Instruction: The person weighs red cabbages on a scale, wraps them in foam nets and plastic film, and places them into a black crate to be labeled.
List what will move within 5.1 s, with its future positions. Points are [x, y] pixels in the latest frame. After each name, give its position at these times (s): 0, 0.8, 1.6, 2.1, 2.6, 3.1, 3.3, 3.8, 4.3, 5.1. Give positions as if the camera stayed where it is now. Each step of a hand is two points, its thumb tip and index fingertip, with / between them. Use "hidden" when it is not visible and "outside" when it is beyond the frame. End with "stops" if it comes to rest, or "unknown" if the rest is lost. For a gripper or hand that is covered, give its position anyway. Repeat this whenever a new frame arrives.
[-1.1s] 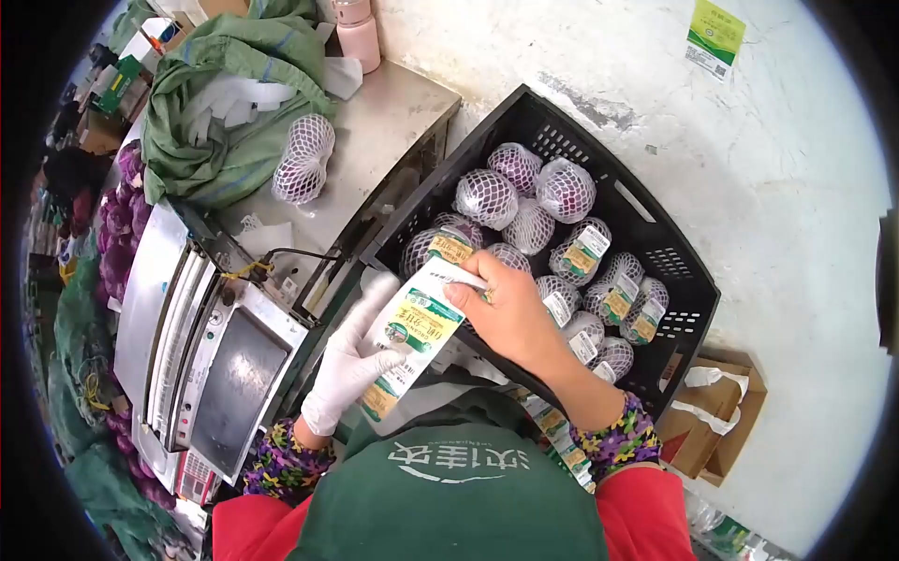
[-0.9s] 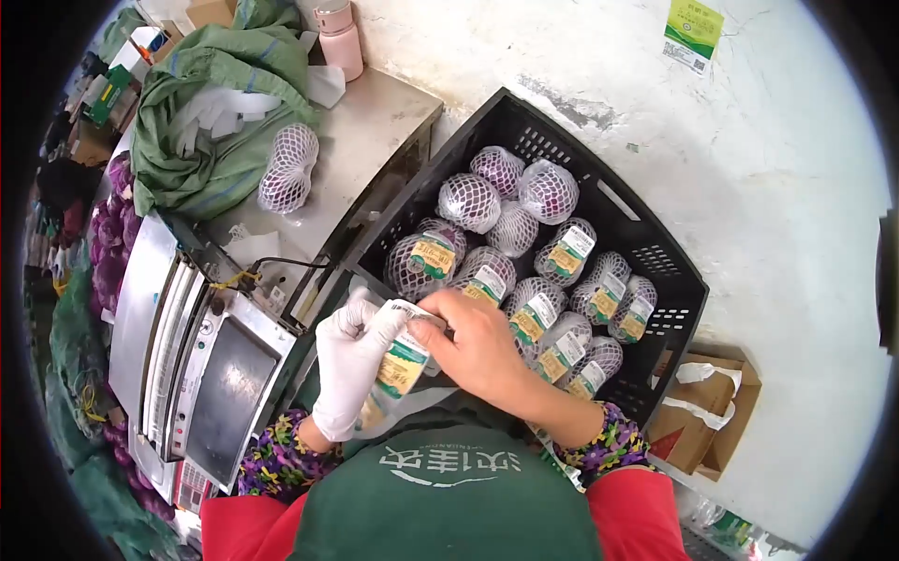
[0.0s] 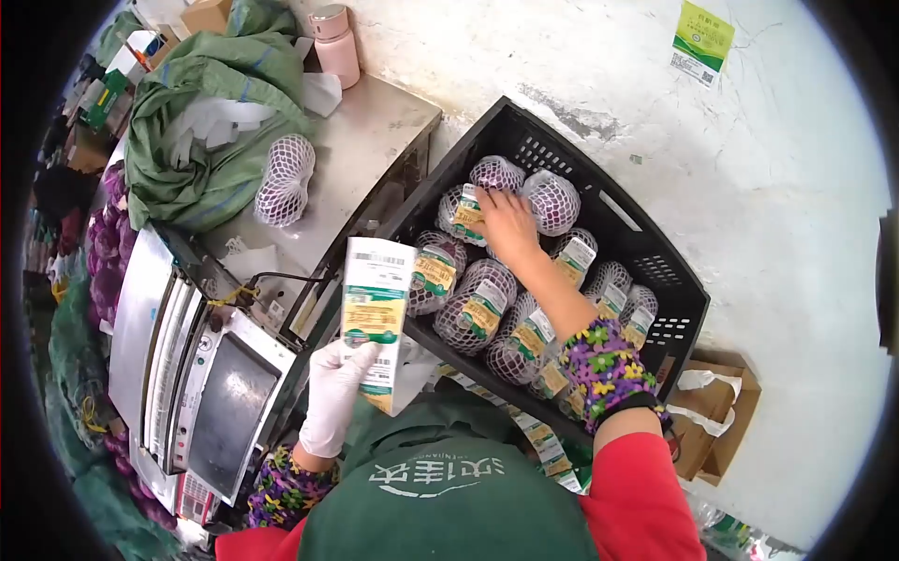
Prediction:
strip of product labels: [374, 323] [441, 365] [427, 375] [418, 360] [434, 331] [423, 329] [439, 336] [449, 344] [501, 367] [409, 350]
green and yellow label sticker: hidden hidden hidden [421, 353] [509, 168] [492, 168] [495, 171] [502, 178] stops
green and yellow label sticker: hidden hidden hidden hidden hidden hidden hidden hidden [532, 331] [526, 250]
left hand: [373, 347]/[382, 343] [444, 357]/[449, 348] [419, 392]/[419, 347] [416, 318]/[396, 299] [431, 358]/[434, 346] [422, 354]/[428, 347] [436, 358]/[443, 351] [432, 345]/[407, 293] [481, 407]/[484, 396] [402, 364]/[407, 368]
right hand: [471, 225]/[477, 191] [569, 195]/[587, 183] [476, 306]/[461, 284] [435, 337]/[442, 328] [508, 166]/[515, 138] [504, 158]/[504, 146] [483, 183]/[480, 164] [469, 307]/[479, 303] [547, 306]/[547, 310] [544, 251]/[563, 246]

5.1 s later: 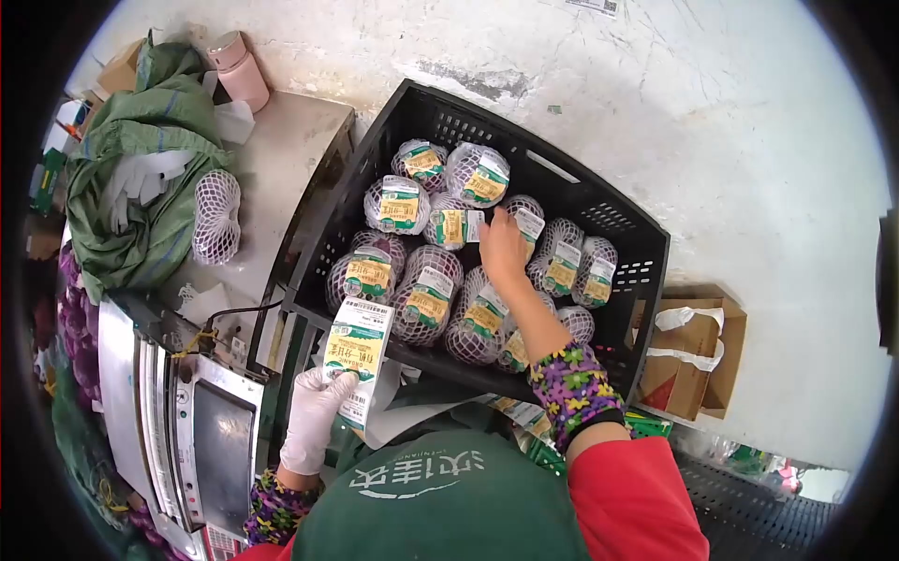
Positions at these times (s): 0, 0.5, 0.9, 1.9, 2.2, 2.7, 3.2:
strip of product labels: [357, 358] [371, 348] [448, 384] [577, 444] [606, 453] hidden hidden
left hand: [353, 374]/[359, 376] [369, 368]/[378, 366] [431, 418]/[440, 404] [590, 441]/[574, 434] [594, 457]/[603, 434] [497, 356]/[516, 324] [536, 262]/[549, 234]
right hand: [480, 225]/[499, 215] [436, 214]/[476, 207] [468, 394]/[456, 375] [573, 504]/[575, 505] [609, 490]/[614, 483] [525, 346]/[529, 325] [544, 256]/[556, 238]

